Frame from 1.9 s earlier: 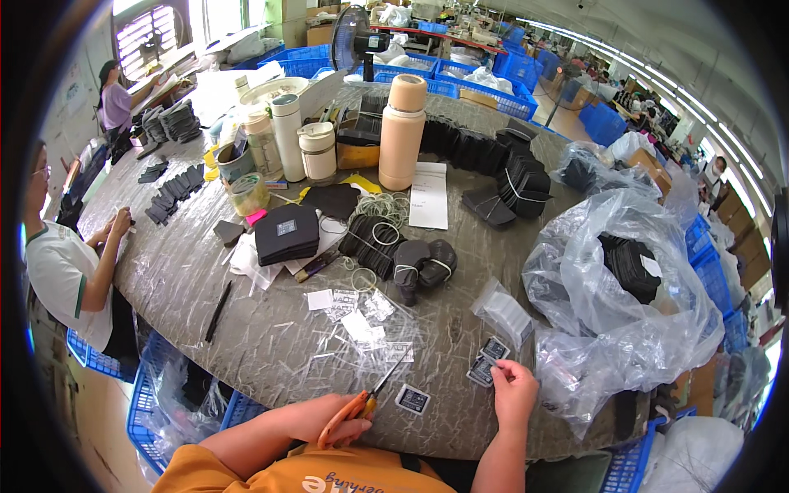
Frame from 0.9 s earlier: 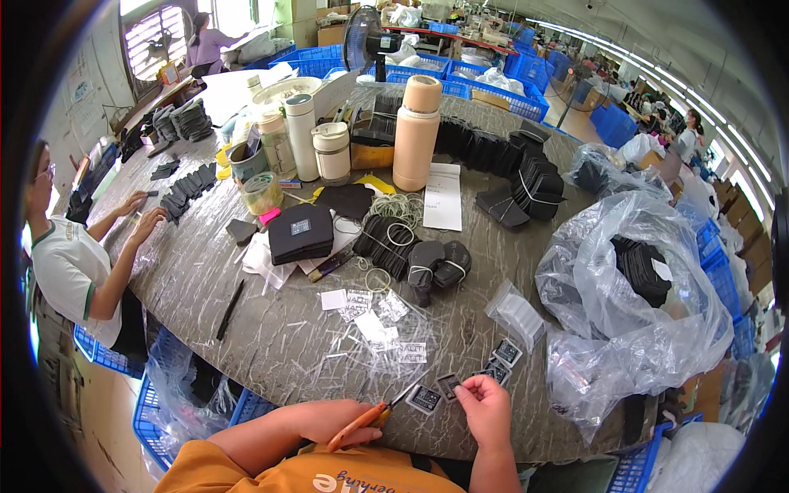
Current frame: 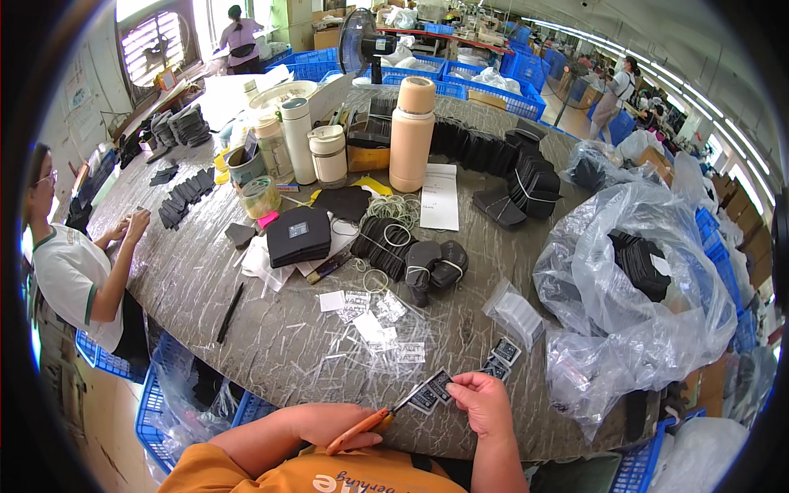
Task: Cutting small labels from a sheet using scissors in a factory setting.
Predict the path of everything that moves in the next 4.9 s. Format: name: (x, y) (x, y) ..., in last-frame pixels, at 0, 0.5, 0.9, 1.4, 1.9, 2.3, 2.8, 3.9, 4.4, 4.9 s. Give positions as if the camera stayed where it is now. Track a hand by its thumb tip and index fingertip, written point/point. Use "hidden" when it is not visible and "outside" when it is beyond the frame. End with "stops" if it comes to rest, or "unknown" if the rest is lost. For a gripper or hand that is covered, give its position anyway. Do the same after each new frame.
orange-handled scissors: (385, 415) (385, 415) (384, 415) (380, 408) (400, 384) (379, 365) (372, 353) (386, 409) stops
small black label: (441, 386) (441, 386) (441, 386) (458, 394) (408, 434) (475, 389) (474, 379) hidden hidden hidden
small black label: (423, 399) (423, 399) (423, 399) (423, 399) (423, 399) (423, 399) (423, 399) (445, 375) stops
left hand: (385, 440)/(370, 438) (385, 441)/(371, 438) (382, 441)/(370, 437) (384, 433)/(369, 436) (406, 420)/(402, 400) (383, 399)/(376, 379) (377, 382)/(361, 366) (388, 435)/(378, 425) (389, 436)/(373, 428) (387, 437)/(371, 429)
right hand: (450, 386)/(453, 380) (450, 386)/(452, 381) (450, 386)/(451, 381) (465, 390)/(467, 386) (420, 426)/(419, 421) (481, 391)/(485, 384) (446, 399)/(457, 391) (458, 375)/(461, 369) (454, 378)/(456, 372) (454, 378)/(455, 372)

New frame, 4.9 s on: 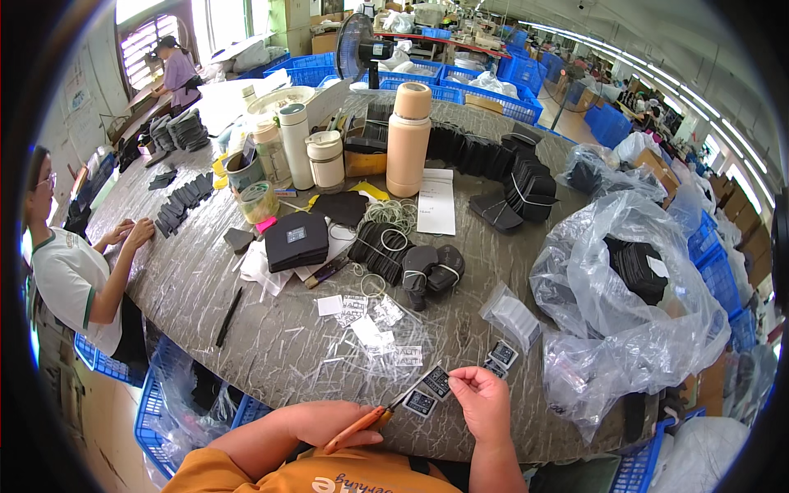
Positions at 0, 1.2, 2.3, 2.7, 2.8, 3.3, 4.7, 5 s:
orange-handled scissors: (383, 412) (371, 389) (380, 415) (380, 414) (380, 414) (379, 414) (374, 397) (372, 397)
small black label: (439, 382) (472, 387) hidden hidden hidden hidden hidden hidden
small black label: (419, 403) (419, 403) (443, 382) (439, 382) (437, 382) (436, 382) (468, 386) (468, 386)
left hand: (385, 439)/(369, 432) (376, 415)/(371, 415) (384, 441)/(369, 434) (385, 440)/(366, 436) (384, 439)/(365, 436) (381, 441)/(365, 435) (380, 421)/(373, 419) (378, 423)/(368, 421)
right hand: (451, 381)/(452, 375) (485, 383)/(491, 377) (459, 380)/(464, 379) (454, 379)/(458, 378) (454, 380)/(457, 379) (452, 380)/(456, 379) (430, 406)/(441, 401) (431, 406)/(439, 405)

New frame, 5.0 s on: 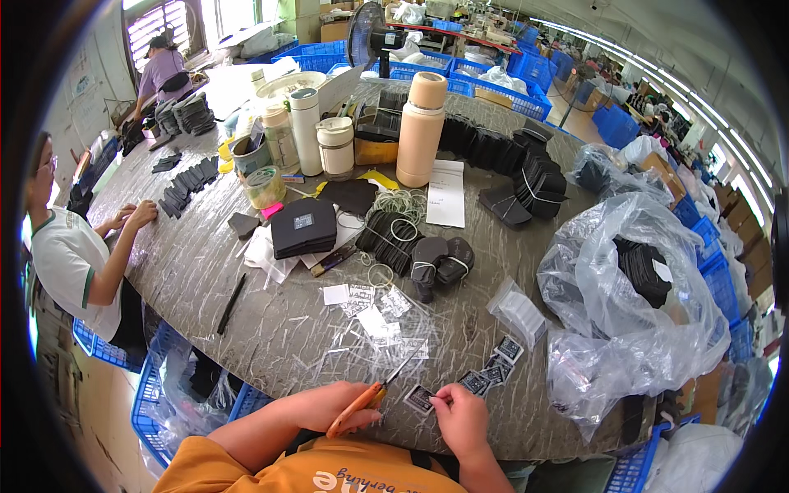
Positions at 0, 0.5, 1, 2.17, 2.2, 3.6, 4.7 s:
orange-handled scissors: (377, 389) (379, 408) (383, 411) (382, 409) (382, 409) (365, 339) (379, 407)
small black label: (420, 399) (450, 387) (447, 383) (445, 383) (445, 383) (470, 381) hidden
small black label: hidden (421, 398) (421, 398) (421, 398) (421, 398) (421, 398) (457, 380)
left hand: (383, 416)/(372, 413) (382, 433)/(369, 427) (387, 438)/(373, 430) (382, 436)/(372, 426) (383, 436)/(372, 426) (367, 364)/(356, 350) (381, 430)/(379, 419)
right hand: (434, 400)/(443, 399) (461, 387)/(465, 386) (459, 382)/(462, 378) (457, 383)/(460, 378) (457, 383)/(460, 378) (474, 390)/(478, 385) (464, 380)/(469, 381)

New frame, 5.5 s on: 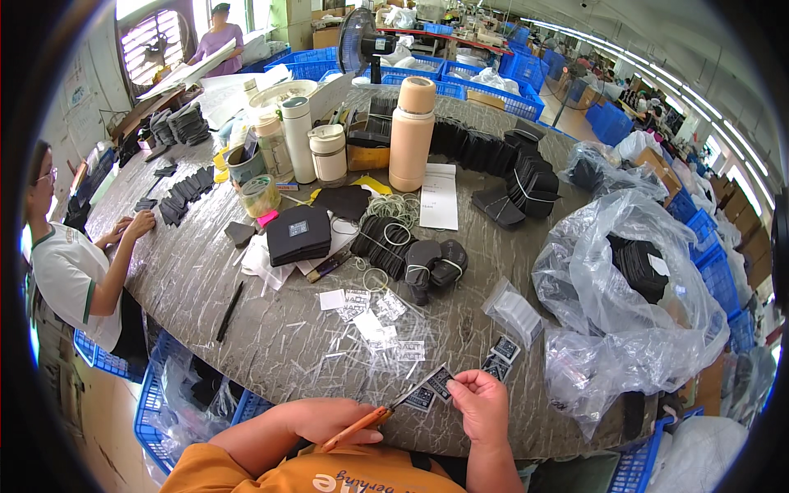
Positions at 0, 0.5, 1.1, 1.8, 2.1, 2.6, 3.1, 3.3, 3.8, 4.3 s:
orange-handled scissors: (382, 412) (382, 412) (381, 406) (375, 389) (372, 391) (381, 413) stops
small black label: (441, 383) (442, 383) (443, 386) (471, 385) (471, 385) hidden hidden hidden hidden hidden
small black label: (419, 398) (419, 398) (419, 398) (419, 398) (417, 397) (449, 379) (443, 379) stops
left hand: (386, 437)/(371, 434) (388, 439)/(371, 431) (383, 434)/(380, 433) (380, 416)/(376, 413) (378, 417)/(372, 416) (387, 436)/(364, 436) (389, 438)/(370, 439) (389, 438)/(372, 439) (386, 440)/(374, 443) (386, 439)/(378, 438)
right hand: (452, 382)/(457, 379) (452, 383)/(456, 380) (453, 384)/(458, 382) (440, 402)/(451, 393) (425, 397)/(434, 392) (462, 376)/(465, 374) (455, 375)/(460, 373) stops

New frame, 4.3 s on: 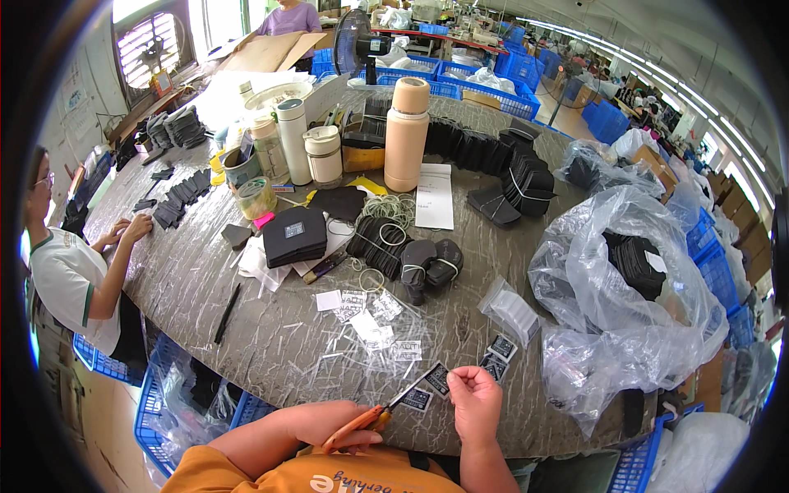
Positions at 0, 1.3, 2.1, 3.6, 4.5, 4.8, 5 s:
orange-handled scissors: (381, 412) (379, 397) (380, 360) (368, 365) (386, 412) stops
small black label: (439, 380) (452, 377) (412, 402) (429, 373) stops
small black label: (417, 399) (417, 399) hidden (418, 399) (448, 381) stops
left hand: (383, 439)/(376, 438) (385, 421)/(380, 412) (406, 399)/(395, 379) (373, 392)/(365, 376) (389, 440)/(377, 431) (385, 440)/(373, 438) (384, 442)/(376, 438)
right hand: (451, 376)/(455, 373) (465, 374)/(469, 369) (427, 396)/(429, 391) (429, 413)/(436, 407) (449, 388)/(449, 387) stops

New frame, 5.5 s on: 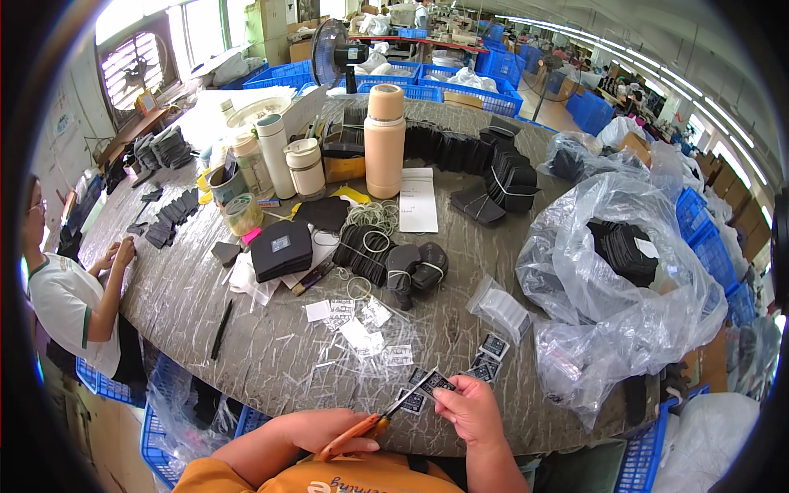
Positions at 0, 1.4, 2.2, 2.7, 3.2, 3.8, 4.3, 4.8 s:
orange-handled scissors: (380, 419) (324, 335) (312, 339) stops
small black label: (439, 385) hidden (468, 388) (468, 388) (468, 388) (468, 388) (468, 388) hidden
small black label: (412, 402) (412, 402) (409, 402) (411, 407) (420, 411) (442, 381) (467, 360) (457, 377)
left hand: (380, 449)/(376, 442) (331, 360)/(325, 347) (384, 359)/(379, 360) (384, 402)/(388, 379) (409, 418)/(414, 406) (435, 371)/(437, 368) (458, 339)/(460, 351) (460, 368)/(464, 361)
right hand: (440, 390)/(439, 391) (445, 394)/(455, 381) (425, 402)/(429, 397) (419, 407)/(427, 398) (424, 411)/(427, 407) (456, 379)/(454, 371) (481, 365)/(484, 362) (472, 375)/(473, 366)

